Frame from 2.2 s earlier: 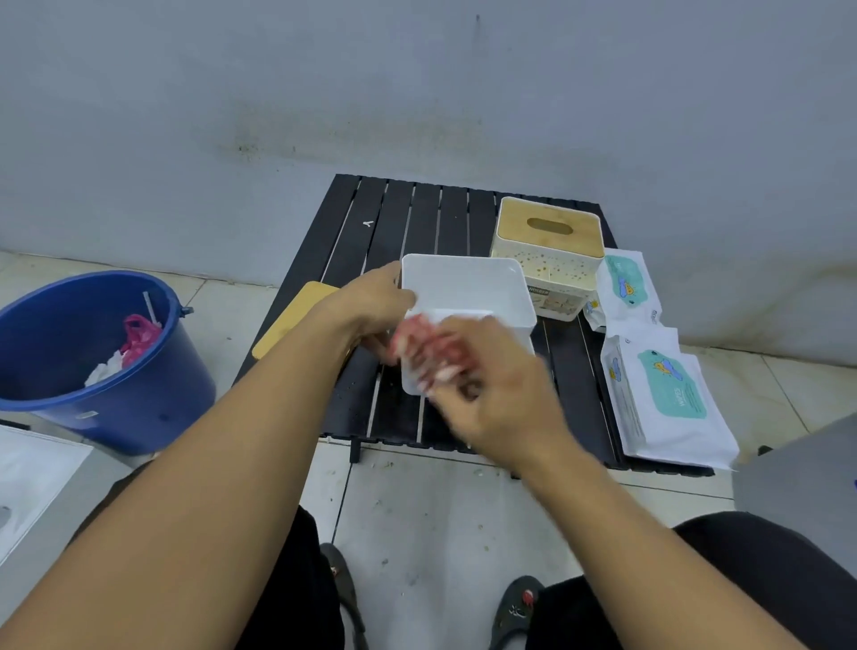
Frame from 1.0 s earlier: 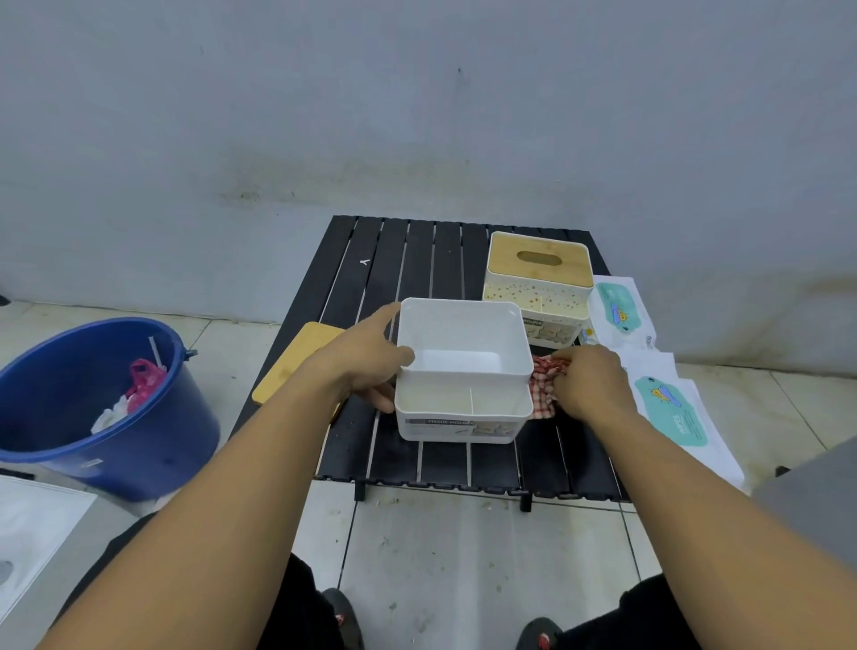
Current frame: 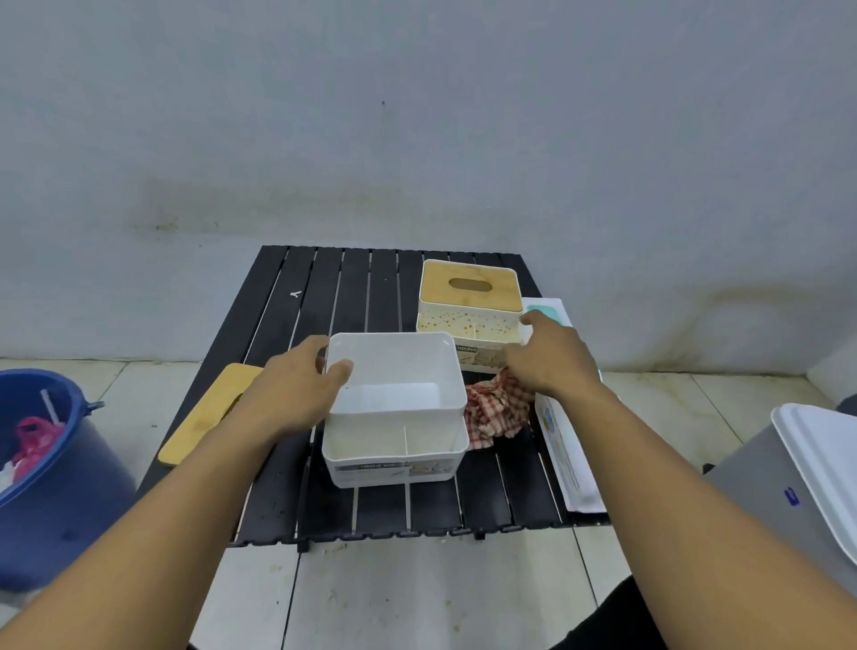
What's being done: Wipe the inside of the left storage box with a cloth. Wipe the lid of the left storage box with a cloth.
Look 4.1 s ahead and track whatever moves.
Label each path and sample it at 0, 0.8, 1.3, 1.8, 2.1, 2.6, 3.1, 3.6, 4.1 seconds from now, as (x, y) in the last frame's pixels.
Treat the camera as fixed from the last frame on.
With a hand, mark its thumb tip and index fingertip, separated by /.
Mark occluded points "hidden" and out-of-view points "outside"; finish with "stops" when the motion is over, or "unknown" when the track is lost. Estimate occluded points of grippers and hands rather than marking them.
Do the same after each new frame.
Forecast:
red checkered cloth: (497, 407) (497, 407) (497, 407) (491, 414) (477, 414) (454, 374) (421, 318) (408, 298) (425, 286)
white storage box: (395, 410) (395, 397) (385, 403) (370, 410) stops
slotted wooden lid: (214, 413) (214, 413) (214, 413) (214, 413) (238, 423) (263, 374) (333, 296) (361, 316) (371, 318)
left hand: (346, 357)/(333, 341) (346, 353)/(331, 350) (335, 363)/(335, 351) (328, 366)/(334, 354) (296, 399)/(245, 363) (304, 349)/(252, 320) (316, 253)/(360, 276) (332, 280)/(398, 288) (356, 274)/(413, 289)
right hand: (510, 349)/(519, 317) (527, 333)/(552, 319) (517, 342)/(534, 323) (487, 378)/(495, 373) (461, 431)/(473, 406) (467, 398)/(459, 381) (416, 304)/(413, 272) (404, 291)/(410, 278) (418, 258)/(410, 267)

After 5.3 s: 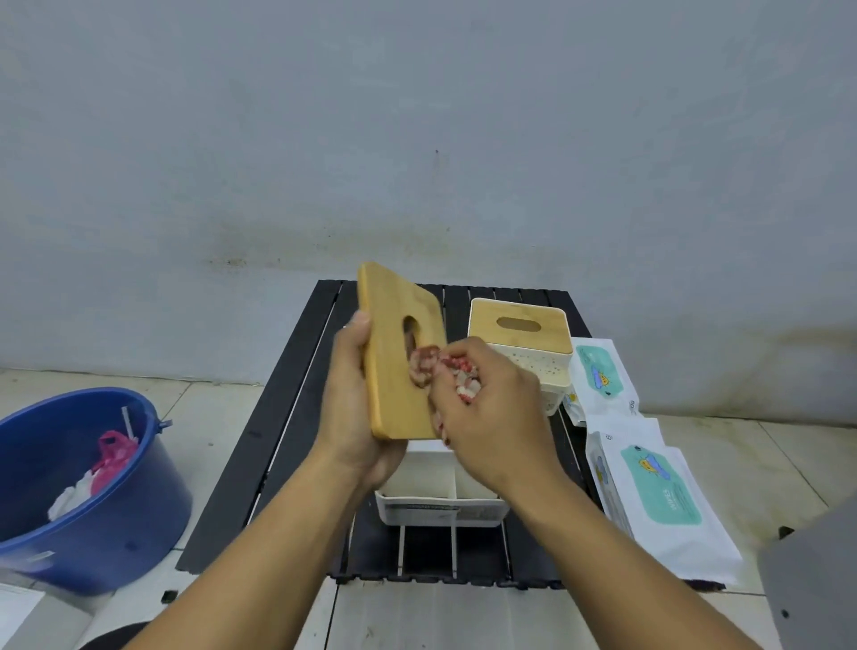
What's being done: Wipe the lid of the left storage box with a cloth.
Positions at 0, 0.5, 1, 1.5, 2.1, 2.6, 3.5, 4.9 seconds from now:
red checkered cloth: (447, 373) (506, 348) (475, 347) (397, 393) (485, 344) (385, 390) (382, 401) (429, 357)
slotted wooden lid: (403, 351) (466, 394) (433, 371) (373, 334) (403, 329) (370, 339) (369, 329) (433, 380)
left hand: (369, 316)/(429, 324) (450, 353)/(486, 348) (398, 327)/(454, 326) (355, 317)/(406, 343) (377, 317)/(367, 303) (333, 305)/(407, 318) (336, 309)/(403, 328) (394, 322)/(477, 348)
right hand: (439, 365)/(440, 363) (498, 328)/(497, 335) (479, 333)/(478, 336) (376, 382)/(375, 369) (457, 352)/(483, 319) (376, 391)/(384, 368) (370, 397)/(393, 361) (421, 338)/(420, 330)

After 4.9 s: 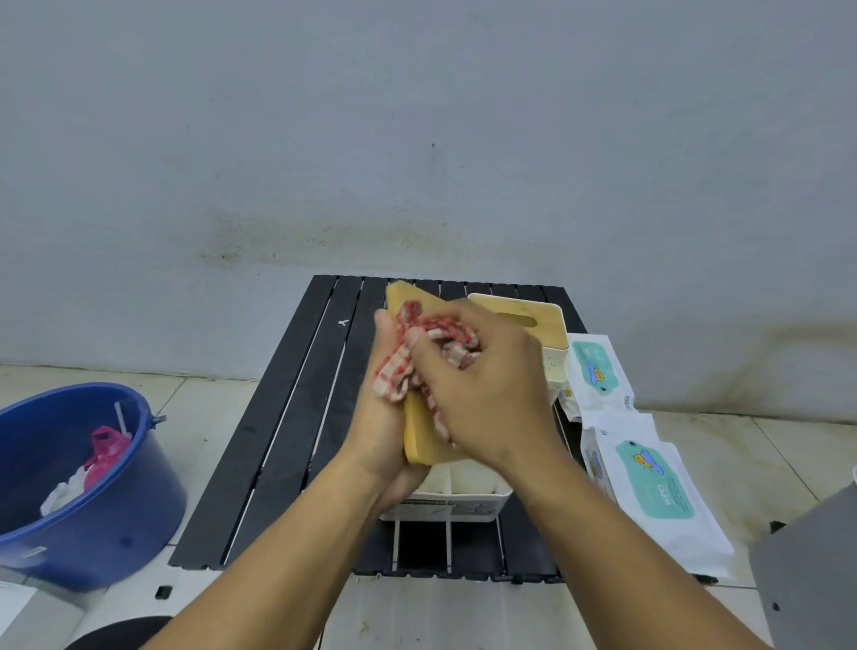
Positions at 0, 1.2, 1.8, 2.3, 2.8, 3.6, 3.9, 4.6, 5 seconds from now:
red checkered cloth: (423, 351) (407, 368) (489, 335) (464, 346) (455, 391) (425, 319) (511, 284) (500, 329) (458, 334)
slotted wooden lid: (426, 374) (391, 338) (455, 388) (434, 379) (418, 367) (418, 379) (452, 364) (392, 385) (337, 370)
left hand: (388, 316)/(471, 342) (356, 302)/(438, 329) (409, 324)/(487, 345) (395, 314)/(481, 329) (383, 305)/(470, 331) (438, 369)/(452, 358) (458, 363)/(481, 339) (401, 353)/(422, 368) (355, 352)/(388, 341)
right hand: (415, 332)/(414, 324) (388, 356)/(389, 345) (487, 313)/(485, 315) (439, 316)/(440, 317) (428, 361)/(430, 363) (443, 318)/(442, 275) (507, 281)/(516, 257) (504, 281)/(499, 275) (476, 282)/(469, 276)

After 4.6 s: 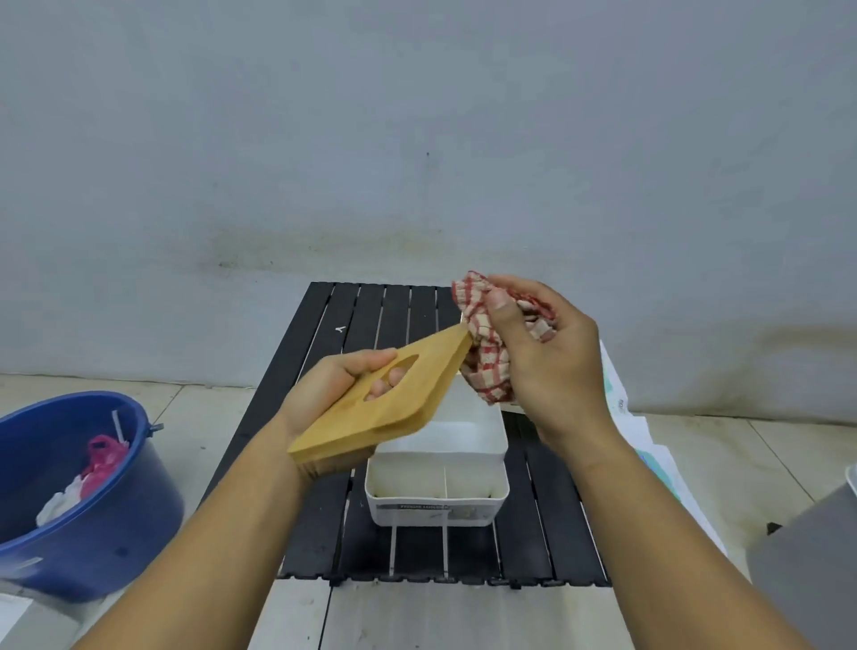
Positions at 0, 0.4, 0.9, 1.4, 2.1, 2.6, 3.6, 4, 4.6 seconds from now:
red checkered cloth: (493, 335) (450, 341) (412, 350) (471, 357) (515, 331) (545, 326) (497, 341) (533, 472) (549, 464)
slotted wooden lid: (387, 391) (334, 377) (374, 372) (393, 361) (442, 345) (466, 370) (432, 353) (394, 342) (426, 373)
left hand: (396, 360)/(416, 374) (351, 359)/(384, 348) (379, 375)/(373, 367) (357, 348)/(353, 359) (414, 357)/(424, 341) (436, 365)/(448, 352) (379, 341)/(411, 332) (330, 333)/(351, 322) (369, 356)/(396, 357)
right hand: (496, 288)/(491, 282) (466, 290)/(460, 284) (406, 344)/(408, 323) (452, 376)/(441, 321) (511, 298)/(496, 311) (539, 299)/(541, 296) (495, 349)/(487, 323) (525, 440)/(521, 437) (408, 424)/(412, 378)

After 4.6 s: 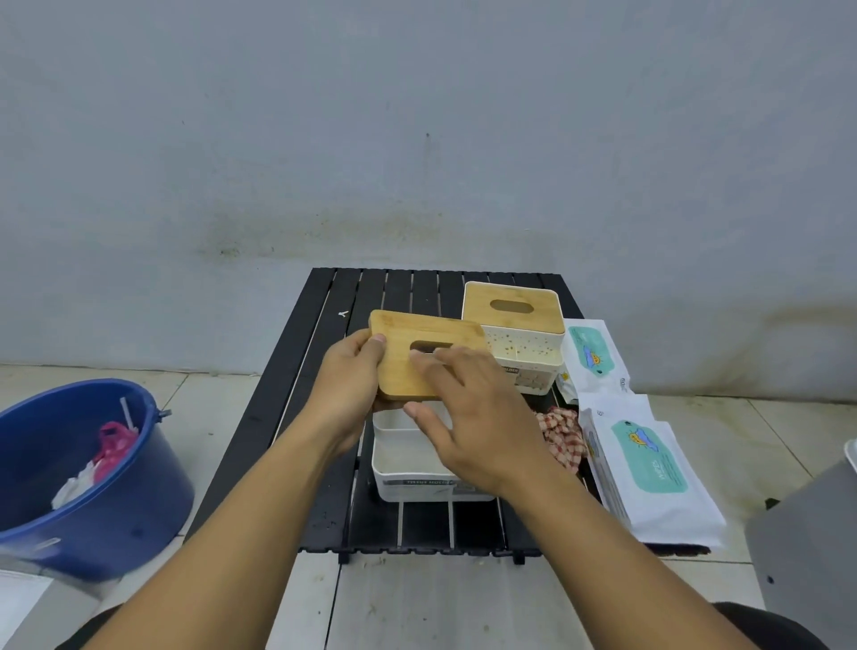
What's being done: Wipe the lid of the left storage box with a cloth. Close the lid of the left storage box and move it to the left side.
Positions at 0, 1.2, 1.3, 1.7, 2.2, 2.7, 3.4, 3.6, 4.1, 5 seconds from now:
red checkered cloth: (561, 437) (561, 437) (561, 437) (541, 454) (515, 459) (514, 450) (513, 453) (513, 455) (566, 425) (560, 436)
white storage box: (422, 449) (422, 449) (422, 449) (445, 458) (400, 428) (370, 366) (363, 363) stops
slotted wooden lid: (430, 352) (438, 386) (438, 386) (442, 389) (394, 367) (369, 315) stops
stained cream storage box: (522, 355) (522, 355) (522, 355) (522, 355) (522, 355) (522, 355) (522, 355) (526, 349) (510, 393) (479, 485)
slotted wooden lid: (512, 307) (512, 307) (512, 307) (512, 307) (512, 307) (512, 307) (512, 307) (513, 305) (500, 339) (457, 411)
left hand: (374, 337)/(400, 338) (382, 368)/(378, 347) (382, 369)/(378, 349) (485, 404)/(462, 356) (449, 397)/(424, 346) (414, 336)/(396, 301) (516, 343)/(508, 302) (526, 353)/(521, 313) (517, 396)/(511, 349) (482, 483)/(469, 415)
right hand: (413, 401)/(416, 357) (411, 418)/(401, 381) (411, 419)/(401, 381) (530, 393)/(515, 367) (520, 468)/(499, 424) (518, 461)/(498, 418) (515, 458)/(502, 421) (514, 454)/(503, 421) (552, 411)/(542, 403) (548, 409)/(541, 405)

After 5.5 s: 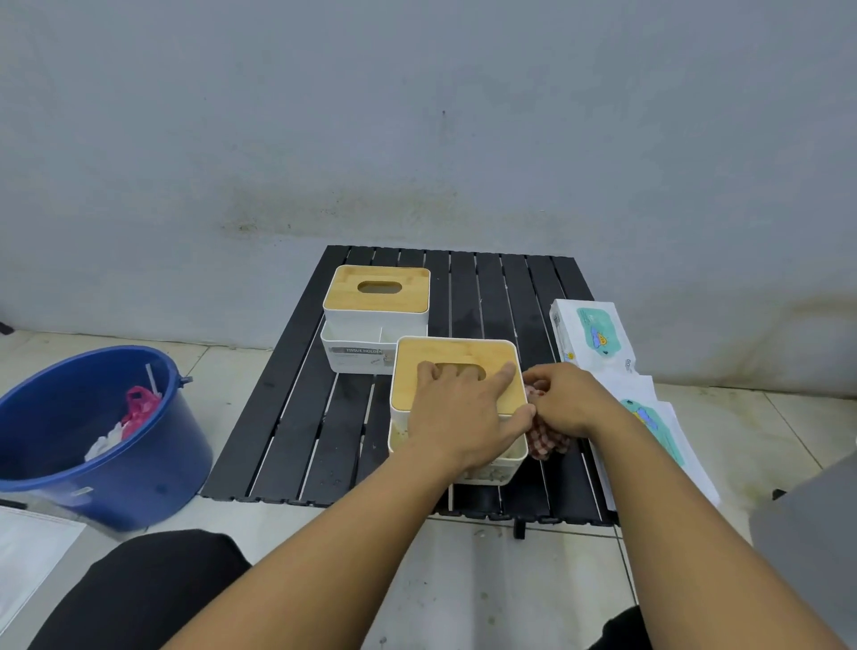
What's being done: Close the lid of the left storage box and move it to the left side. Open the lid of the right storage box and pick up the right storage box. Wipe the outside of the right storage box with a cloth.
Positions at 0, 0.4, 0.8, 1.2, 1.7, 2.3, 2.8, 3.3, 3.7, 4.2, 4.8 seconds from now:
red checkered cloth: (544, 432) (543, 429) (543, 431) (541, 433) (540, 429) (542, 435) (534, 439) (559, 356) (540, 322) (473, 310) (466, 367)
white storage box: (372, 336) (372, 336) (372, 336) (372, 336) (372, 335) (377, 318) stops
stained cream storage box: (462, 442) (462, 442) (462, 442) (462, 442) (462, 442) (462, 442) (453, 402) (479, 369) (484, 380) (471, 371) (472, 376)
slotted wooden lid: (457, 374) (458, 374) (351, 310) (321, 429) stops
left hand: (532, 404)/(509, 366) (534, 395)/(513, 354) (412, 297)/(372, 252) (374, 399)/(345, 389) (359, 376)/(349, 359) (391, 375)/(392, 344) (513, 397)/(487, 377) (477, 376)/(488, 372) (457, 391)/(476, 382) (448, 387)/(463, 383) (457, 388)/(444, 400)
right hand: (527, 394)/(513, 382) (530, 398)/(517, 382) (526, 395)/(514, 384) (525, 406)/(513, 388) (530, 414)/(521, 379) (527, 421)/(519, 389) (530, 428)/(517, 412) (541, 362)/(545, 365) (549, 314)/(535, 301) (471, 301)/(460, 286) (471, 360)/(441, 355)

